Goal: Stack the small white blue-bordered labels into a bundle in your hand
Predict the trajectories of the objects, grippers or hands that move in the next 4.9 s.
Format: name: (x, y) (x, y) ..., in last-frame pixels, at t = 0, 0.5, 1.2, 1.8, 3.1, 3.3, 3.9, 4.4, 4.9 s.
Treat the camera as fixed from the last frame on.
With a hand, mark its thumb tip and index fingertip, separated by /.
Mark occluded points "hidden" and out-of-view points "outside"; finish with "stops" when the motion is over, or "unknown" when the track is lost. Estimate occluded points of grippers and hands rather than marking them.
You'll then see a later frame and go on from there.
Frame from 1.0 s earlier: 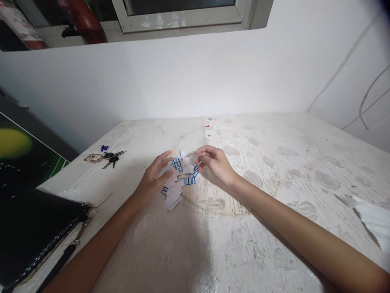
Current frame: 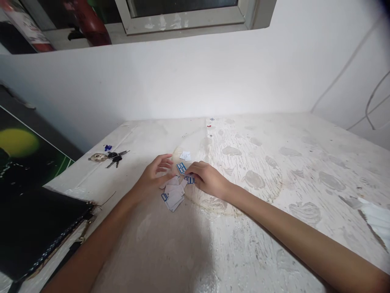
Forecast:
pile of white blue-bordered labels: (179, 186) (178, 188) (181, 179) (181, 184) (185, 184) (185, 183) (192, 183) (197, 174) (196, 183)
left hand: (175, 173)/(173, 158) (175, 187)/(176, 177) (173, 170)/(175, 162) (164, 165)/(159, 140) (183, 177)/(179, 163) (184, 176)/(175, 163) (184, 176)/(180, 158) (199, 162)/(195, 152) (194, 152)/(195, 152)
right hand: (196, 175)/(184, 176) (187, 190)/(185, 177) (205, 171)/(187, 154) (192, 187)/(186, 164) (188, 169)/(182, 169) (190, 179)/(180, 170) (200, 160)/(195, 151) (206, 160)/(195, 147) (210, 150)/(201, 154)

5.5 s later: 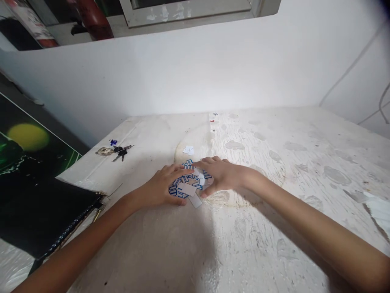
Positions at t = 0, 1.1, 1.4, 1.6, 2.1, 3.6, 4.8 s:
pile of white blue-bordered labels: (190, 183) (209, 178) (209, 177) (208, 181) (213, 174) (210, 184) (216, 185)
left hand: (186, 205)/(193, 173) (199, 143)/(197, 124) (209, 192)/(208, 160) (212, 189)/(211, 172) (217, 142)/(214, 130) (197, 169)/(199, 165) (194, 201)/(199, 179)
right hand: (203, 197)/(191, 167) (221, 147)/(211, 141) (221, 197)/(205, 162) (216, 193)/(204, 174) (228, 139)/(221, 142) (229, 164)/(220, 167) (201, 198)/(198, 194)

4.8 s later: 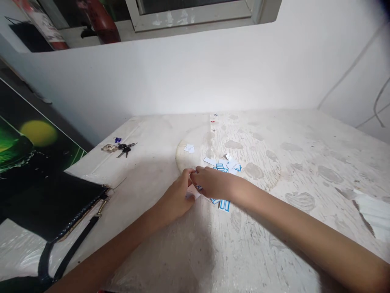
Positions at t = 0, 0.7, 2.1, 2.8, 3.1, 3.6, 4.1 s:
small clump of white labels: (190, 149) (190, 149) (190, 149) (189, 145) (191, 146) (216, 139) (215, 136)
left hand: (193, 195)/(198, 175) (212, 157)/(204, 140) (187, 186)/(171, 172) (193, 144)/(192, 141) (195, 142)/(193, 141) (217, 141)/(212, 134) (216, 145)/(210, 131)
right hand: (200, 192)/(197, 189) (237, 151)/(224, 145) (217, 174)/(206, 168) (223, 165)/(215, 162) (225, 163)/(216, 159) (222, 147)/(212, 134) (219, 145)/(213, 132)

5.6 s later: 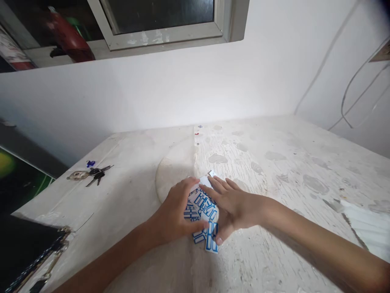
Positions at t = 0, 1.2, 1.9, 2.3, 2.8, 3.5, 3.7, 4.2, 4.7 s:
pile of white blue-bordered labels: (202, 212) (197, 198) (204, 186) (204, 194) (209, 198) (204, 181) (203, 186) (205, 190) (207, 188)
left hand: (209, 225)/(200, 180) (198, 193)/(199, 174) (192, 159)/(202, 155) (204, 213)/(206, 172) (202, 216)/(212, 195) (200, 167)/(210, 164) (189, 157)/(204, 155) (193, 206)/(203, 192) (197, 189)/(208, 186)
right hand: (217, 247)/(200, 184) (204, 188)/(197, 184) (219, 171)/(211, 169) (219, 180)/(203, 177) (217, 215)/(202, 185) (218, 165)/(209, 163) (221, 156)/(209, 163) (225, 204)/(208, 183) (219, 185)/(209, 187)

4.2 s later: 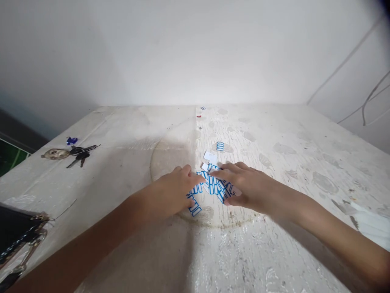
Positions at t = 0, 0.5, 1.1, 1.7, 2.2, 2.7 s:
pile of white blue-bordered labels: (209, 183) (212, 182) (211, 186) (209, 186) (215, 185) (219, 182)
left hand: (193, 200)/(205, 184) (199, 181)/(212, 179) (204, 155)/(208, 152) (210, 181)/(208, 155) (221, 199)/(219, 164) (221, 203)/(226, 172)
right hand: (229, 199)/(212, 175) (225, 179)/(213, 181) (235, 153)/(228, 155) (215, 177)/(210, 153) (223, 165)/(221, 144) (213, 144)/(213, 135)

